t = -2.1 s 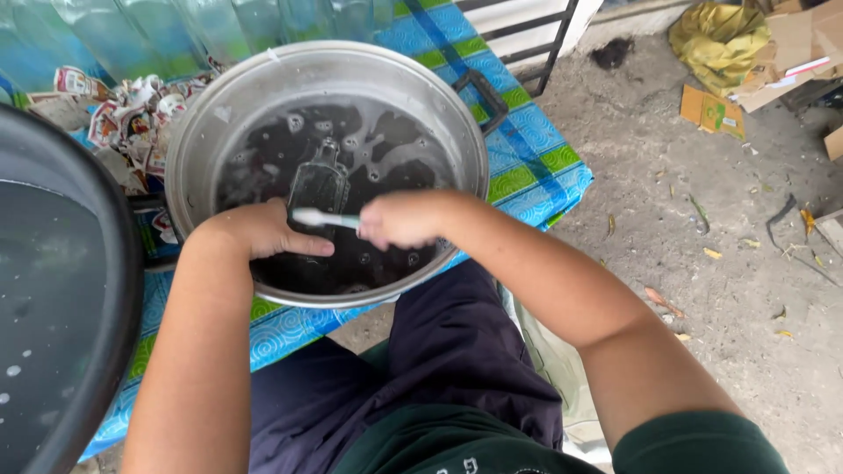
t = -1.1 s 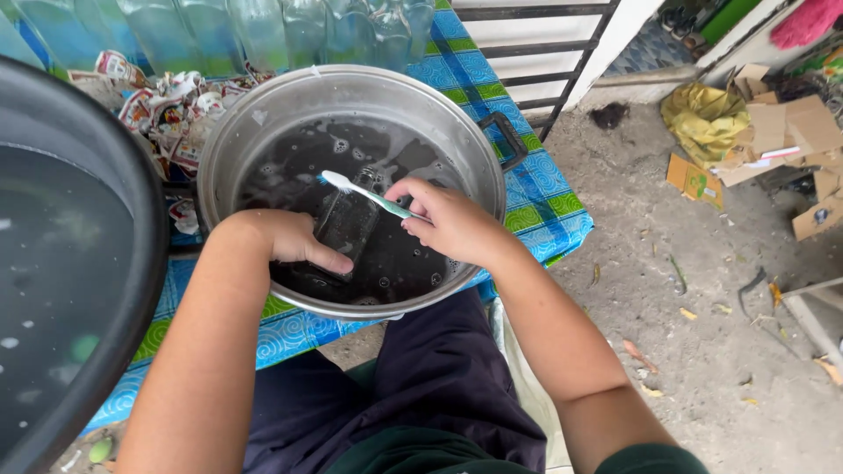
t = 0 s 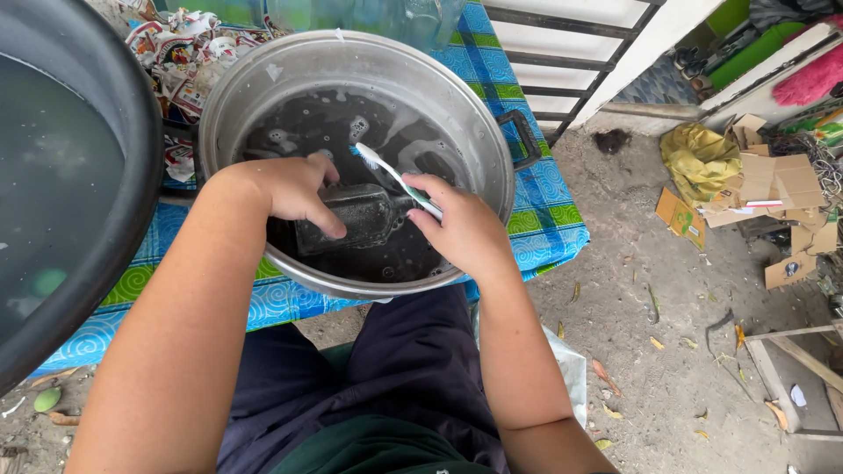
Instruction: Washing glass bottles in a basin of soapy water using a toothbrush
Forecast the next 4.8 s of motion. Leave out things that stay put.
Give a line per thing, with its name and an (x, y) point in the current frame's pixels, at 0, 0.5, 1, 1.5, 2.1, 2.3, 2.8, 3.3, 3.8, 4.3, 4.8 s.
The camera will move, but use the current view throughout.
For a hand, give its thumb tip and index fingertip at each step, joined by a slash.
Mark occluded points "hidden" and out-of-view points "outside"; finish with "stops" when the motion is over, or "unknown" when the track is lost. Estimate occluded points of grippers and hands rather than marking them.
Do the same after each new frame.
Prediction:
white and green toothbrush: (402, 183) (401, 173) (401, 170) (392, 193) (401, 201) (407, 204) (406, 200) (411, 201) (411, 201) (417, 201) (408, 204)
left hand: (338, 240)/(327, 181) (337, 234)/(330, 181) (332, 239)/(328, 186) (333, 239)/(330, 181) (346, 252)/(371, 185) (347, 251)/(371, 185) (344, 252)/(367, 188) (333, 252)/(368, 183) (337, 250)/(368, 180) (341, 249)/(339, 205) (325, 256)/(339, 202)
right hand: (415, 216)/(407, 179) (409, 203)/(412, 179) (413, 196)/(413, 183) (410, 211)/(404, 203) (405, 224)/(404, 203) (414, 224)/(391, 188) (435, 215)/(435, 228) (579, 272)/(560, 269) (555, 219)/(557, 196) (423, 205)/(427, 189) (409, 229)/(403, 202)

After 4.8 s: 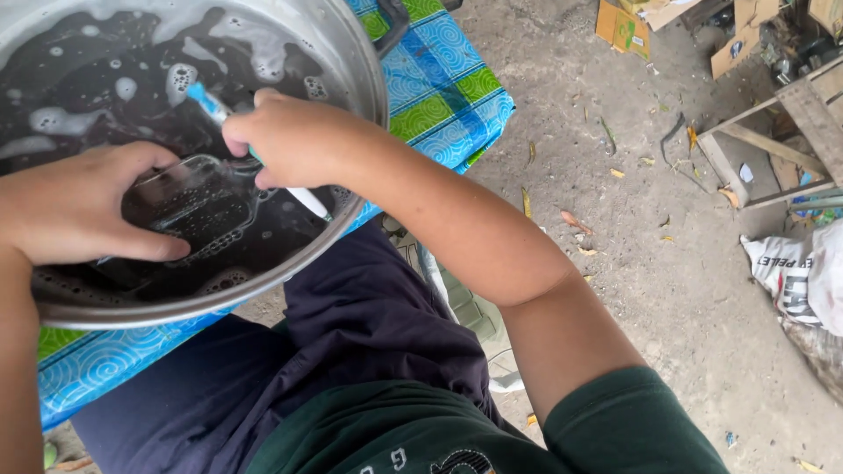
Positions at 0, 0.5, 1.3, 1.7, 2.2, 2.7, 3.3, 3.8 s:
clear flat glass bottle: (184, 211) (175, 207) (171, 178) (161, 169) (174, 161) (176, 161) (212, 179) (213, 182)
white and green toothbrush: (258, 151) (257, 142) (292, 127) (305, 125) (292, 132) (234, 144) (249, 154) (244, 129)
left hand: (173, 257)/(169, 179) (166, 258)/(172, 172) (168, 222)/(121, 149) (168, 212)/(108, 172) (146, 235)/(128, 149) (179, 185)/(122, 144) (221, 229)/(154, 171) (223, 229)/(160, 175)
right hand: (267, 185)/(244, 152) (271, 154)/(256, 156) (310, 130)/(305, 138) (323, 136)/(324, 141) (314, 146)/(321, 151) (259, 145)/(263, 162) (273, 163)/(283, 187) (244, 79)/(265, 148)

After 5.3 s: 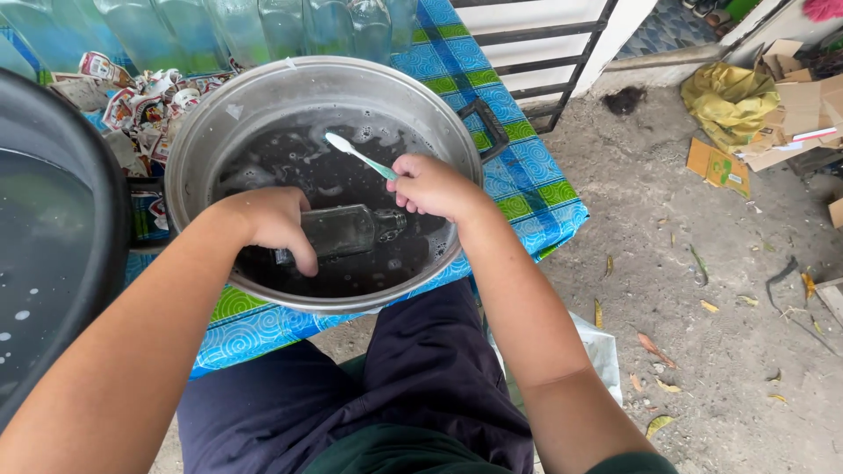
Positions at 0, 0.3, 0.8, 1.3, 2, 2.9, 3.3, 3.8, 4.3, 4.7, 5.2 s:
clear flat glass bottle: (337, 232) (316, 207) (286, 170) (311, 165) (295, 162) (288, 165) (275, 162) (288, 168) (291, 176) (295, 185) (287, 183)
white and green toothbrush: (377, 166) (376, 164) (376, 166) (375, 168) (360, 176) (348, 168) (342, 207) (329, 199) (335, 212) (341, 207) (351, 217)
left hand: (315, 281)/(303, 216) (306, 232)/(286, 176) (304, 180)/(267, 110) (340, 173)/(310, 104) (297, 129)/(276, 103) (296, 132)/(272, 115) (250, 110)/(275, 102) (308, 176)/(291, 116) (301, 179)/(292, 124) (320, 187)/(306, 132) (302, 175)/(298, 126)
right hand: (399, 183)/(391, 188) (399, 182)/(390, 188) (394, 184)/(390, 189) (390, 182)/(388, 185) (375, 177)/(369, 173) (362, 172)/(363, 163) (353, 202)/(360, 199) (342, 199)/(352, 191) (353, 206)/(343, 201) (354, 205)/(351, 195) (365, 215)/(361, 209)

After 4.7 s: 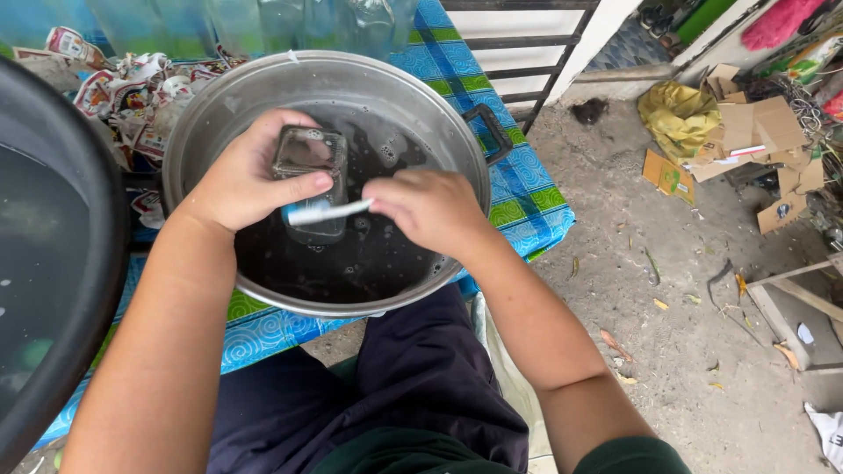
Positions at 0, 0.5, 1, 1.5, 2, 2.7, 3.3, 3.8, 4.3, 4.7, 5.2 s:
white and green toothbrush: (357, 207) (366, 217) (369, 194) (359, 207) (364, 210) (366, 219) (373, 189) (371, 205) (372, 193) (363, 233) (368, 211)
left hand: (340, 186)/(324, 129) (322, 173)/(317, 122) (293, 124)/(318, 124) (326, 174)/(323, 121) (316, 165)/(318, 122) (317, 153)/(327, 120) (291, 136)/(323, 122) (288, 135)/(316, 121) stops
right hand: (371, 205)/(367, 195) (381, 215)/(376, 209) (383, 196)/(374, 184) (377, 202)/(369, 194) (380, 207)/(376, 199) (380, 216)/(380, 208) (387, 191)/(380, 180) (385, 206)/(378, 200) (388, 196)/(381, 185) (382, 229)/(381, 229) (380, 214)/(378, 205)

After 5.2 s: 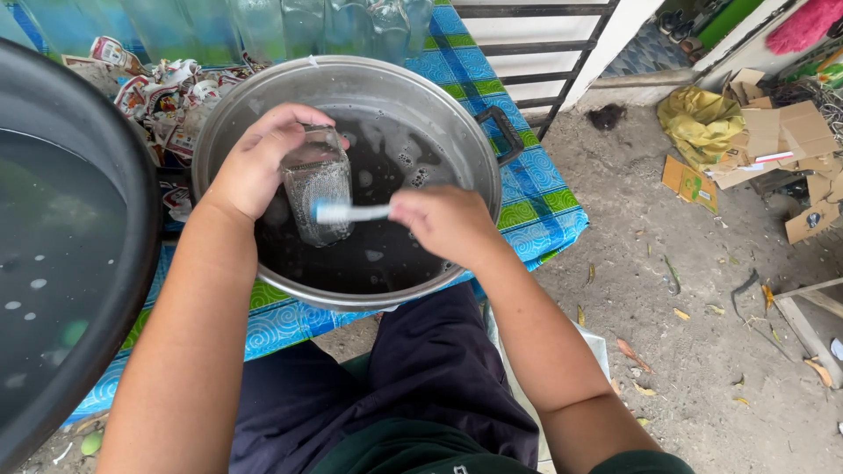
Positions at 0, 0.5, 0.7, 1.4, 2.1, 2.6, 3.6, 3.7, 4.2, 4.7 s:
clear flat glass bottle: (317, 186) (321, 190) (318, 193) (322, 188) (328, 194) (316, 189) (321, 188) (321, 190) (325, 192) (336, 199)
white and green toothbrush: (382, 211) (377, 193) (364, 209) (386, 195) (375, 237) (382, 209) (363, 222) (380, 192) (363, 209) (397, 177)
left hand: (304, 131)/(331, 120) (319, 139)/(354, 130) (317, 138)/(352, 132) (311, 133)/(344, 128) (312, 139)/(342, 136) (304, 128)/(334, 124) (317, 137)/(349, 133) (305, 131)/(339, 126) (310, 136)/(340, 131) (350, 224)/(353, 131)
right hand: (393, 213)/(392, 205) (391, 195)/(389, 185) (387, 212)/(386, 202) (398, 201)/(395, 195) (387, 235)/(392, 235) (394, 212)/(394, 209) (381, 221)/(387, 217) (397, 197)/(397, 185) (383, 209)/(384, 199) (409, 188)/(410, 180)

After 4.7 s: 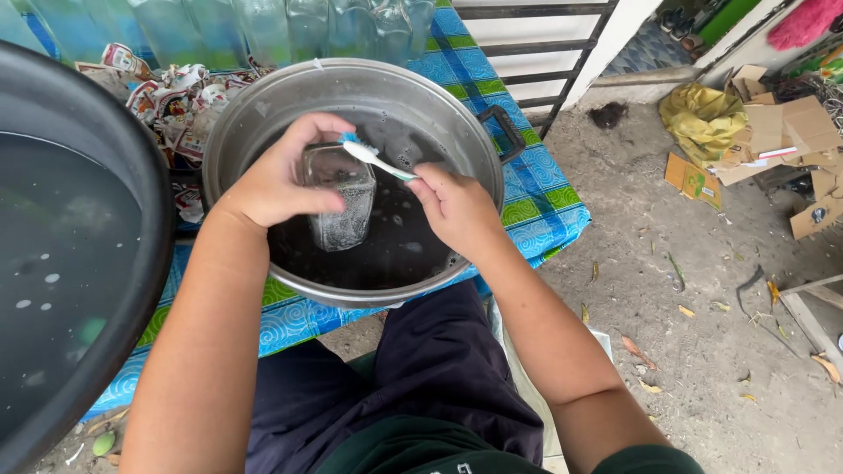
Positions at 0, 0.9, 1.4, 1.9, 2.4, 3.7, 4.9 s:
clear flat glass bottle: (339, 195) (330, 175) (326, 170) (309, 171) (302, 171) (300, 173) (309, 178)
white and green toothbrush: (399, 172) (413, 152) (413, 136) (377, 152) (422, 187) (356, 217) (369, 173)
left hand: (353, 220)/(354, 128) (339, 188)/(327, 129) (314, 178)/(315, 130) (313, 161)/(301, 116) (309, 150)/(302, 121) (299, 143)/(302, 119) (314, 175)/(313, 130)
right hand: (411, 183)/(412, 175) (428, 172)/(422, 158) (426, 150)/(417, 147) (371, 154)/(371, 166) (417, 190)/(420, 197) (360, 211)/(373, 208) (371, 172)/(380, 171)

